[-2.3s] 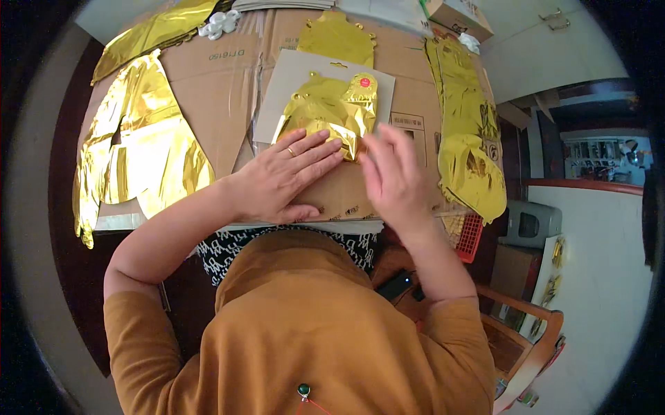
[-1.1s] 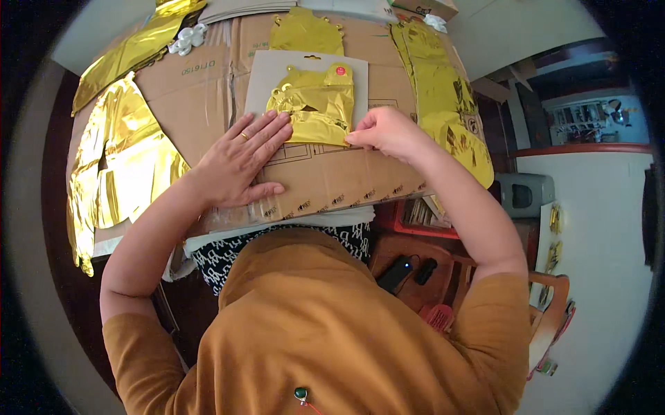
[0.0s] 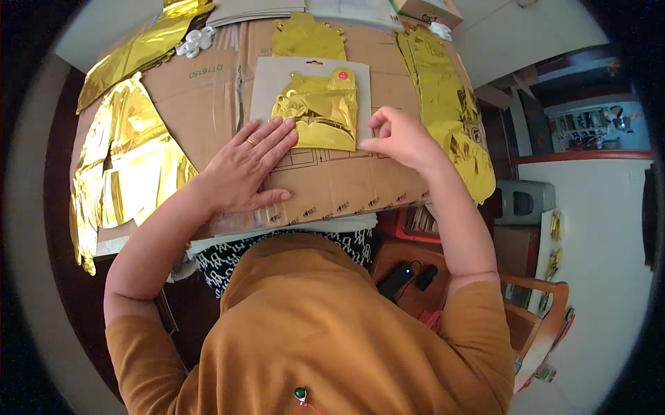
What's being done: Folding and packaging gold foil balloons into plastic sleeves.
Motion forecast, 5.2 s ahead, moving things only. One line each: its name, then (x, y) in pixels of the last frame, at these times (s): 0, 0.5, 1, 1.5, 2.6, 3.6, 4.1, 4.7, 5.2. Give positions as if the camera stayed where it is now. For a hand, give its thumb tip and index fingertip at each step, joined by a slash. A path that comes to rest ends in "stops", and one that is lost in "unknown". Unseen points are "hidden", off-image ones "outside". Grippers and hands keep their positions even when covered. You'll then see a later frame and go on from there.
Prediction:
gold foil balloon with red stickers: hidden (311, 101) (327, 97) (309, 102) (300, 94) (293, 79) (291, 82) (292, 85) (297, 91)
grey cardboard backing card: (268, 87) (268, 87) (271, 76) (266, 76) (253, 87) (389, 29) (392, 72) stops
right hand: (362, 142)/(374, 124) (315, 183)/(315, 132) (366, 85)/(368, 65) (357, 132)/(370, 131) (344, 131)/(355, 101) (431, 21)/(433, 18) (400, 98)/(406, 92) (338, 136)/(344, 130) (338, 150)/(342, 146)

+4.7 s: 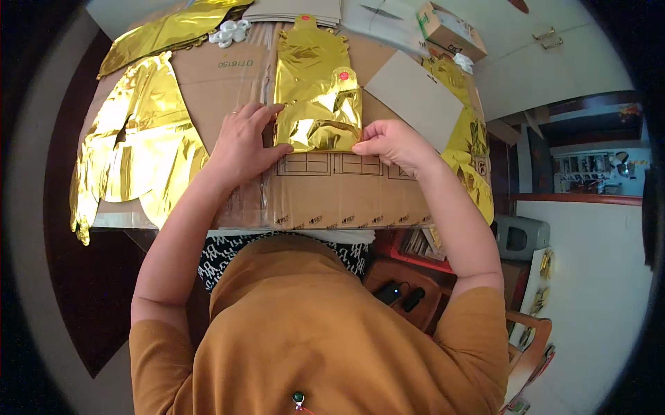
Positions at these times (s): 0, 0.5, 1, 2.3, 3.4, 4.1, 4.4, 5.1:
gold foil balloon with red stickers: (317, 93) (320, 100) (313, 110) (312, 143) (306, 103) stops
left hand: (282, 146)/(279, 105) (279, 150)/(275, 107) (276, 169)/(276, 131) (271, 183)/(277, 171) (269, 166)/(268, 118) (267, 144)/(274, 123) (267, 139)/(271, 120) (318, 196)/(332, 147)
right hand: (353, 150)/(358, 145) (350, 163)/(355, 160) (359, 165)/(356, 156) (358, 169)/(357, 163) (355, 164)/(366, 164) (355, 161)/(364, 164) (353, 155)/(365, 165) (351, 152)/(366, 163)

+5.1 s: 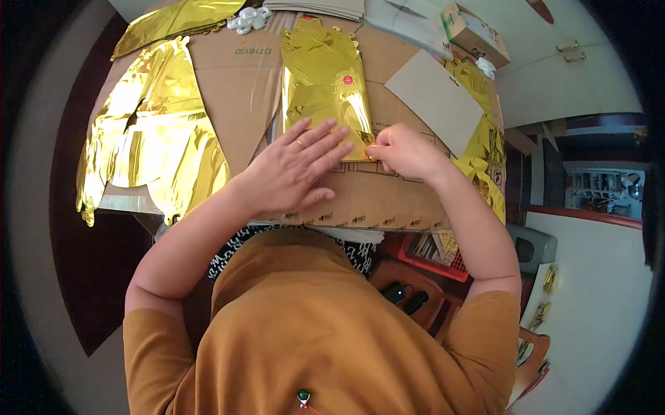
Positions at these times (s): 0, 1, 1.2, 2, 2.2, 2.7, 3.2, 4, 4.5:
gold foil balloon with red stickers: (324, 93) (324, 90) (323, 78) (320, 70) (318, 68) (327, 82) (337, 77) (338, 102) (339, 55)
grey cardboard backing card: (434, 101) (434, 101) (434, 101) (434, 101) (434, 101) (434, 101) (434, 101) (433, 101) (340, 137)
left hand: (330, 194)/(348, 145) (322, 177)/(334, 125) (336, 158)/(351, 112) (345, 138)/(370, 98) (341, 126)/(369, 87) (329, 152)/(329, 100) (342, 147)/(339, 93) (332, 201)/(339, 176) (338, 235)/(349, 216)
right hand: (366, 151)/(381, 163) (328, 199)/(337, 162) (328, 198)/(335, 163) (350, 185)/(360, 153) (353, 174)/(361, 148) (354, 178)/(359, 149) (349, 187)/(358, 157) (462, 97)/(466, 88) (367, 95)/(360, 88)

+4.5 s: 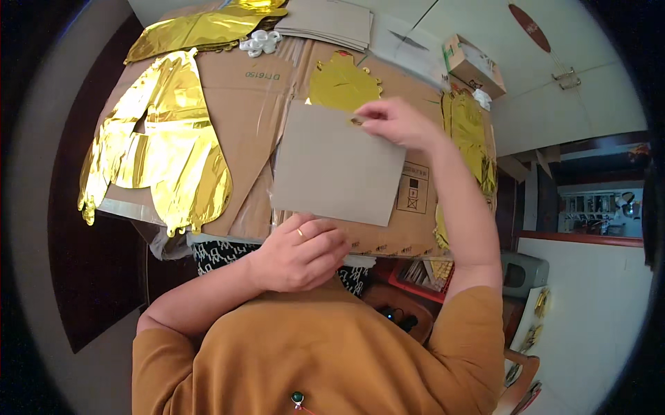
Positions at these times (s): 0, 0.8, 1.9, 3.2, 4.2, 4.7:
gold foil balloon with red stickers: (343, 85) (342, 93) (346, 92) (326, 160) (338, 176) (333, 183)
grey cardboard backing card: (339, 164) (339, 168) (337, 170) (370, 208) (368, 217) (358, 230)
left hand: (333, 258)/(344, 241) (348, 206)/(356, 175) (346, 210)/(354, 182) (345, 215)/(345, 192) (319, 177)/(318, 139) (315, 188)/(313, 151)
right hand: (366, 125)/(360, 118) (363, 85)/(378, 82) (367, 112)/(371, 112) (374, 154)/(363, 145) (372, 167)/(368, 138) (365, 182)/(363, 153)

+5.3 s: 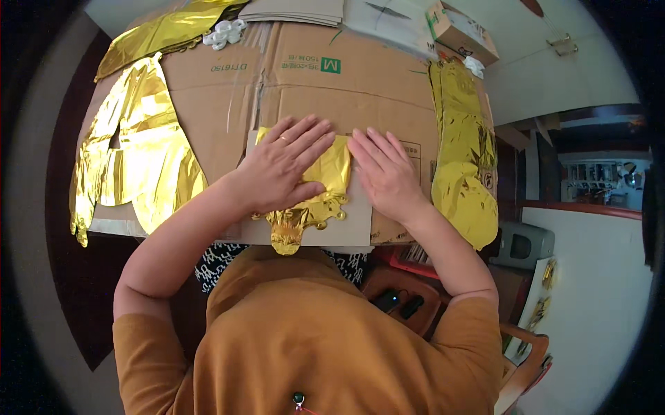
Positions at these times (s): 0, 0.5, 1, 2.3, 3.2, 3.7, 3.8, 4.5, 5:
gold foil balloon with red stickers: (324, 176) (321, 177) (320, 176) (300, 191) (304, 178) (304, 177) (303, 179) (302, 180) (310, 180)
grey cardboard backing card: (351, 220) (343, 227) (344, 227) (334, 233) (339, 229) (339, 231) (339, 232) (328, 234) (348, 223)
left hand: (321, 184)/(332, 131) (321, 190)/(329, 134) (322, 191)/(328, 134) (295, 174)/(304, 119) (288, 184)/(301, 131) (295, 193)/(302, 135) stops
right hand: (361, 169)/(354, 141) (349, 184)/(357, 146) (351, 182)/(359, 143) (305, 178)/(339, 124) (317, 176)/(350, 127) (315, 178)/(348, 127) (316, 178)/(350, 127) (309, 191)/(332, 138) (367, 215)/(372, 185)

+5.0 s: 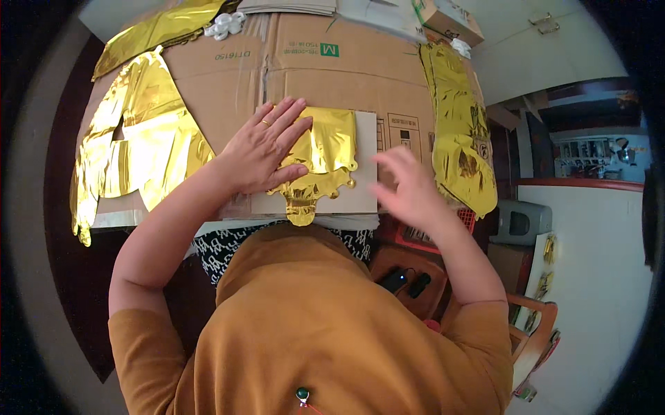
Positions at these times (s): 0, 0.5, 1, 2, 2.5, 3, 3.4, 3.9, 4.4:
gold foil balloon with red stickers: (317, 156) (317, 155) (317, 155) (316, 156) (310, 159) (315, 147) (306, 146) stops
grey cardboard backing card: (355, 195) (358, 187) (384, 213) (414, 112) stops
right hand: (374, 185)/(376, 156) (375, 212)/(367, 193) (464, 212)/(459, 205) (353, 194)/(340, 158) (340, 190)/(323, 163) (334, 175)/(327, 166) (326, 157)/(324, 150) (331, 145)/(331, 123) (330, 151)/(329, 123)

